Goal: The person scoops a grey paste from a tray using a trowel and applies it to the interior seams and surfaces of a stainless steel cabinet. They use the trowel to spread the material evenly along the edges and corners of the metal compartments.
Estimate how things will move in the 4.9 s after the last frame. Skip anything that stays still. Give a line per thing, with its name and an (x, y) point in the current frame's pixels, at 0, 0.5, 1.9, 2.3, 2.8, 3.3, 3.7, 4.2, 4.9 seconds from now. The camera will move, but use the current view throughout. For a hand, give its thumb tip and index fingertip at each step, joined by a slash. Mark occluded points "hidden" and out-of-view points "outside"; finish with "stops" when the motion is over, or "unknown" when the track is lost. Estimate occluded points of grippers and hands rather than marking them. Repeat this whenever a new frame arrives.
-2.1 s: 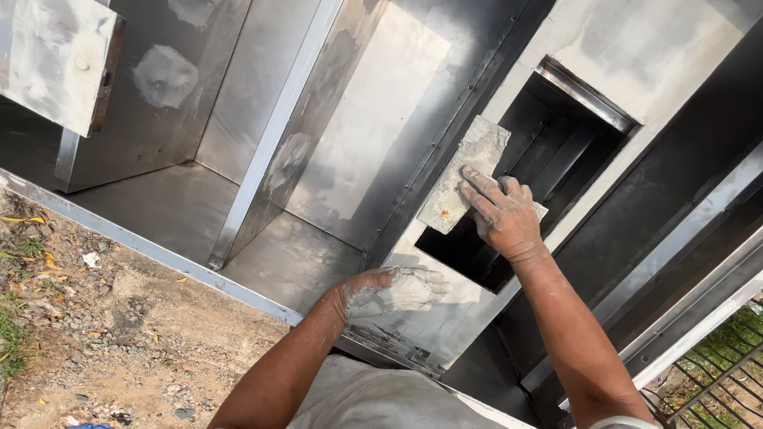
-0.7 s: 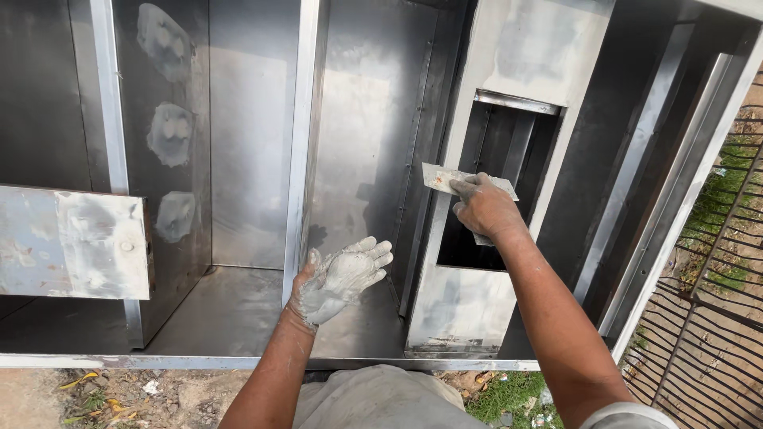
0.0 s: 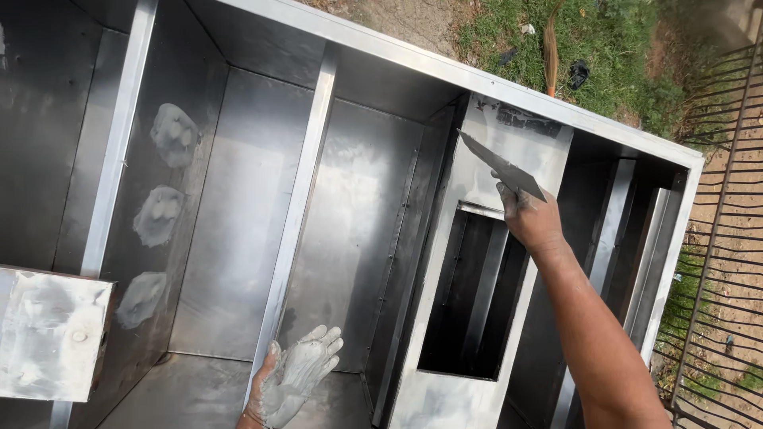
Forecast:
rectangular metal trowel coated in grey paste: (505, 170) (487, 131) (443, 292) (472, 301) (451, 255) (475, 238) (461, 207) (479, 177) (527, 153)
left hand: (272, 341)/(323, 331) (303, 324)/(352, 313) (307, 374)/(347, 350) (326, 362)/(369, 340) (325, 361)/(368, 340) (318, 342)/(363, 324) (326, 338)/(369, 321) (300, 334)/(346, 316) (284, 333)/(332, 311)
right hand: (500, 188)/(499, 175) (474, 164)/(488, 153) (461, 326)/(438, 309) (483, 333)/(464, 319) (468, 285)/(449, 268) (498, 271)/(473, 250) (481, 233)/(456, 215) (504, 203)/(477, 184) (515, 174)/(514, 155)

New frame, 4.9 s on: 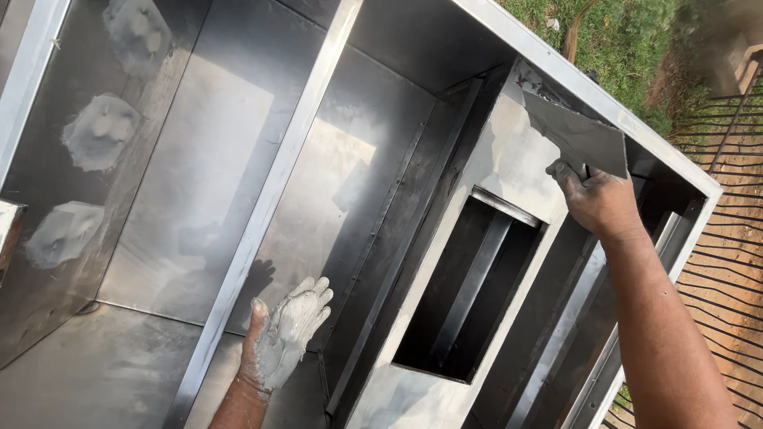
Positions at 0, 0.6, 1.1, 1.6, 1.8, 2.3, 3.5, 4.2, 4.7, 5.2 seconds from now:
rectangular metal trowel coated in grey paste: (577, 141) (450, 255) (501, 183) (493, 209) (387, 365) (448, 419) (388, 412) outside outside outside
left hand: (251, 302)/(309, 284) (276, 298)/(318, 285) (301, 274)/(323, 258) (283, 314)/(314, 294) (277, 327)/(302, 304) outside/(222, 374) outside unknown
right hand: (556, 163)/(559, 141) (445, 284)/(457, 283) (492, 208)/(503, 202) (469, 237)/(483, 233) (385, 399)/(393, 391) outside outside/(384, 417) unknown

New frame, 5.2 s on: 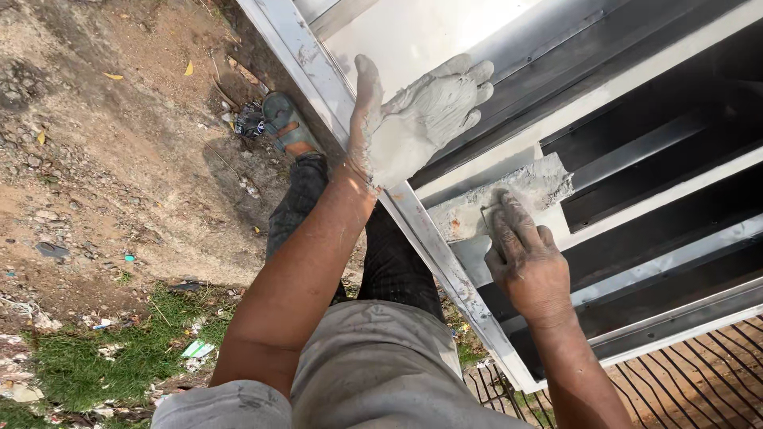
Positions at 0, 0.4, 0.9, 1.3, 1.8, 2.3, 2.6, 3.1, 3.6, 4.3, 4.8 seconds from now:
rectangular metal trowel coated in grey paste: (501, 200) (479, 180) (498, 177) (545, 154) (578, 147) (655, 168) (516, 189) (486, 182) (521, 170) (557, 143) (602, 134)
left hand: (352, 65)/(464, 65) (360, 67)/(466, 69) (372, 69)/(476, 76) (412, 111)/(506, 127) (399, 109)/(490, 130) (400, 99)/(492, 116) (381, 93)/(434, 99) (384, 70)/(482, 81) (381, 76)/(486, 82) (385, 76)/(493, 97) (395, 65)/(496, 93)
right hand: (494, 250)/(495, 214) (468, 235)/(467, 197) (501, 230)/(497, 198) (533, 214)/(530, 181) (571, 193)/(571, 156) (643, 206)/(651, 174) (516, 239)/(510, 208) (484, 243)/(477, 208) (519, 222)/(512, 184) (558, 197)/(544, 160) (602, 191)/(600, 145)

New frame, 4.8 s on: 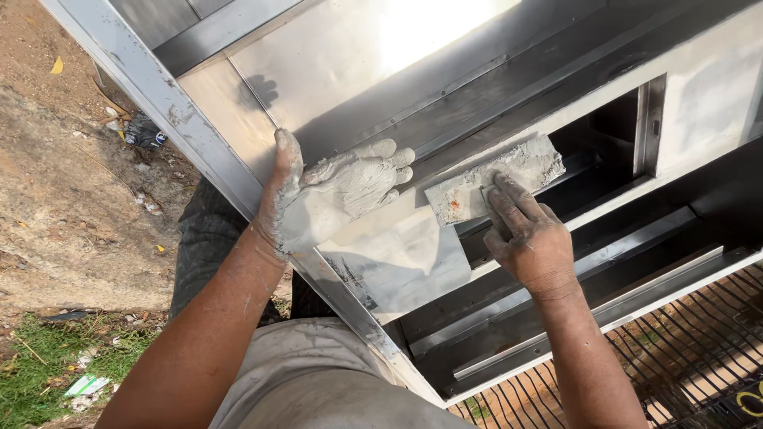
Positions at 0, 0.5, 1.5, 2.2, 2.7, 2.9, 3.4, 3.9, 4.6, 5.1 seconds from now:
rectangular metal trowel coated in grey paste: (495, 180) (530, 164) (711, 77) (411, 209) (472, 257) (444, 224) (619, 190) (419, 203) (559, 129) (585, 160)
left hand: (276, 126)/(393, 148) (277, 131)/(389, 153) (270, 122)/(370, 124) (351, 103)/(351, 83) (489, 238)/(493, 203) (540, 192)/(501, 173) outside/(566, 84) outside/(568, 65) (487, 72)/(484, 92) (500, 58)/(491, 92)
right hand: (494, 232)/(493, 192) (528, 215)/(527, 175) (648, 104)/(661, 98) (371, 263)/(396, 242) (462, 317)/(461, 263) (441, 290)/(433, 235) (543, 248)/(639, 231) (416, 267)/(435, 219) (546, 180)/(551, 137) (559, 193)/(576, 155)

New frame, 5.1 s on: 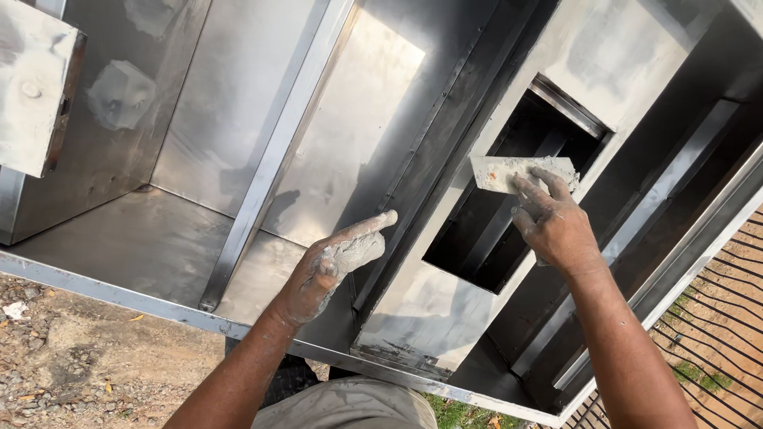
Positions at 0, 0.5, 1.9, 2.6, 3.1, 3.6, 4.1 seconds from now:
rectangular metal trowel coated in grey paste: (523, 176) (447, 251) (477, 202) (409, 297) (411, 288) (388, 304) outside
left hand: (325, 274)/(378, 227) (280, 265)/(348, 226) (342, 240)/(370, 213) (296, 254)/(293, 216) (250, 266)/(261, 231) (208, 323)/(216, 275) outside/(231, 296)
right hand: (519, 213)/(514, 176) (460, 274)/(460, 231) (453, 237)/(467, 221) (368, 345)/(383, 327) (405, 316)/(414, 305) (389, 358)/(394, 343) outside

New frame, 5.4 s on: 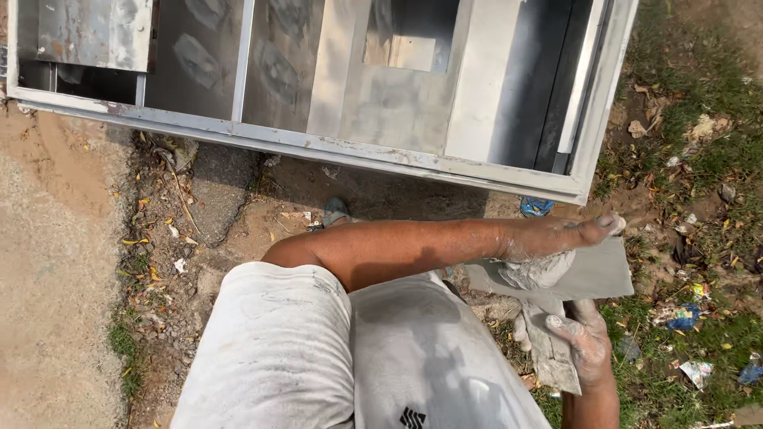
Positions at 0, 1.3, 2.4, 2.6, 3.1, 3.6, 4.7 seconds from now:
rectangular metal trowel coated in grey paste: (551, 280) (514, 137) (450, 85) outside outside outside outside
left hand: (606, 230)/(619, 222) (433, 50)/outside (313, 70)/(354, 57) (347, 86)/(396, 65) (422, 46)/(483, 30) (428, 44)/(490, 29) (434, 25)/(498, 19)
right hand: (561, 326)/(558, 281) (552, 160)/(538, 150) (500, 89)/(462, 66) outside outside outside outside

